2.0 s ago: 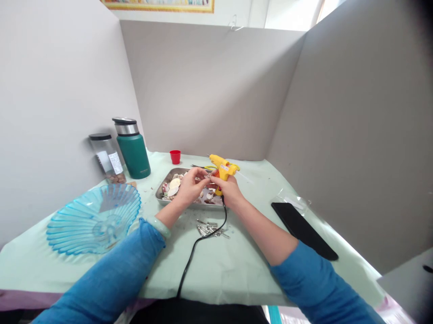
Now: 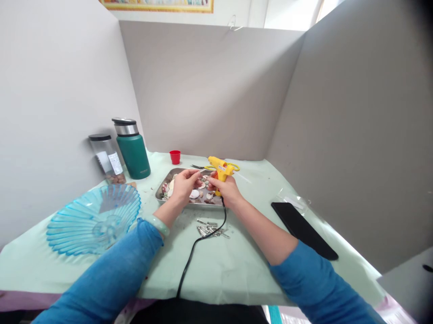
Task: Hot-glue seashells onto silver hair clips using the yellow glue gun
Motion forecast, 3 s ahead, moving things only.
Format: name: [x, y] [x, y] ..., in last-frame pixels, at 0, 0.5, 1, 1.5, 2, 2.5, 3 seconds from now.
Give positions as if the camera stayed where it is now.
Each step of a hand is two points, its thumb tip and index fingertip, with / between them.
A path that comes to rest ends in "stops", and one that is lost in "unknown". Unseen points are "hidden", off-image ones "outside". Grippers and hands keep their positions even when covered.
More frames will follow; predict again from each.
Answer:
beige plastic basket: hidden hidden [50, 219] [50, 219] [50, 219] [50, 219] [51, 201]
left hand: [204, 172]/[200, 173] [208, 176]/[203, 177] [210, 184]/[207, 183] [207, 182]/[206, 183] [203, 175]/[205, 184] [40, 201]/[12, 196] [26, 205]/[23, 176]

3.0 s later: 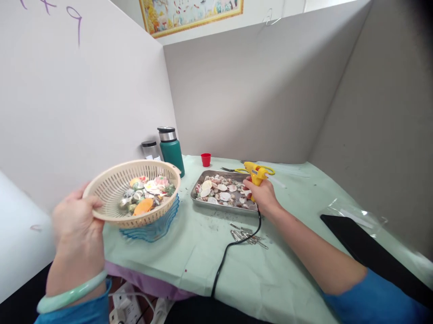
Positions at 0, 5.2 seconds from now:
left hand: [108, 194]/[107, 174] [169, 293]/[160, 293]

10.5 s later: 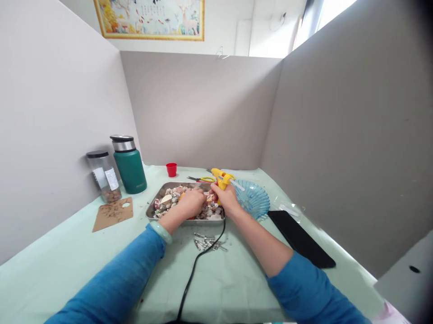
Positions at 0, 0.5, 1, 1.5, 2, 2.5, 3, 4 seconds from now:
left hand: [201, 203]/[204, 205] [199, 196]/[202, 195] [204, 193]/[201, 192] [203, 191]/[203, 189] [206, 193]/[202, 192] [204, 191]/[203, 191] [204, 188]/[202, 192] [208, 197]/[203, 195]

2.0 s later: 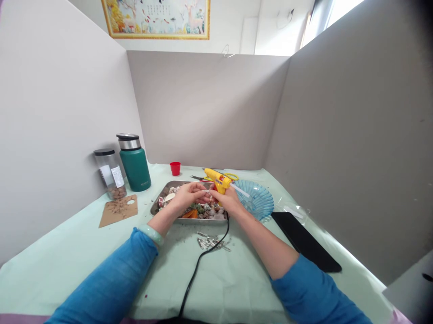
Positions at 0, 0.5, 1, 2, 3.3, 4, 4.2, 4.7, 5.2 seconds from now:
small white seashell: [206, 190] [206, 190] [206, 188] [207, 191] [195, 184] [193, 180] stops
left hand: [210, 192]/[205, 191] [207, 190]/[206, 190] [207, 187]/[205, 191] [211, 196]/[206, 194] [197, 185]/[195, 183] [193, 182]/[191, 179] stops
right hand: [209, 191]/[211, 189] [209, 190]/[212, 188] [209, 190]/[212, 188] [209, 189]/[212, 188] [212, 186]/[208, 194] [211, 193]/[206, 198] stops

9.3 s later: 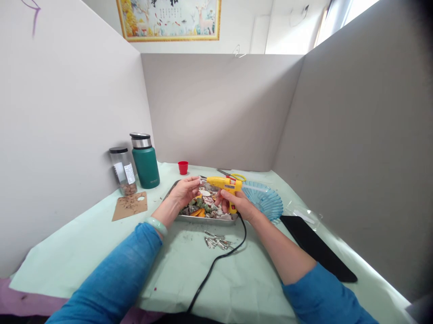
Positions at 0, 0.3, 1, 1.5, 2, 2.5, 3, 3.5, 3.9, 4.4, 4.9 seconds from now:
yellow hot glue gun: [227, 186] [227, 187] [227, 186] [227, 186] [226, 187] [226, 187] [227, 187] [216, 193] [215, 192] [231, 181] [227, 182]
silver hair clip with shells: [217, 198] [215, 198] [216, 198] [216, 198] [214, 198] [214, 199] [215, 198] [217, 195] [218, 192] [220, 189] [215, 191]
small white seashell: [200, 179] [200, 179] [200, 179] [200, 178] [199, 178] [198, 179] [198, 178] [196, 178] [198, 178] [208, 183] [210, 184]
left hand: [203, 181]/[201, 180] [203, 180]/[200, 179] [203, 180]/[200, 179] [203, 181]/[200, 180] [202, 180]/[200, 179] [203, 181]/[201, 180] [201, 179]/[199, 179] [200, 179]/[195, 179] [201, 180]/[197, 178] [210, 188]/[207, 188] [213, 189]/[210, 189]
right hand: [221, 191]/[217, 197] [219, 191]/[216, 199] [219, 191]/[216, 200] [219, 190]/[217, 199] [219, 192]/[216, 200] [219, 192]/[216, 201] [219, 191]/[217, 199] [214, 204]/[214, 197] [215, 203]/[215, 197] [219, 190]/[222, 188] [214, 191]/[218, 191]

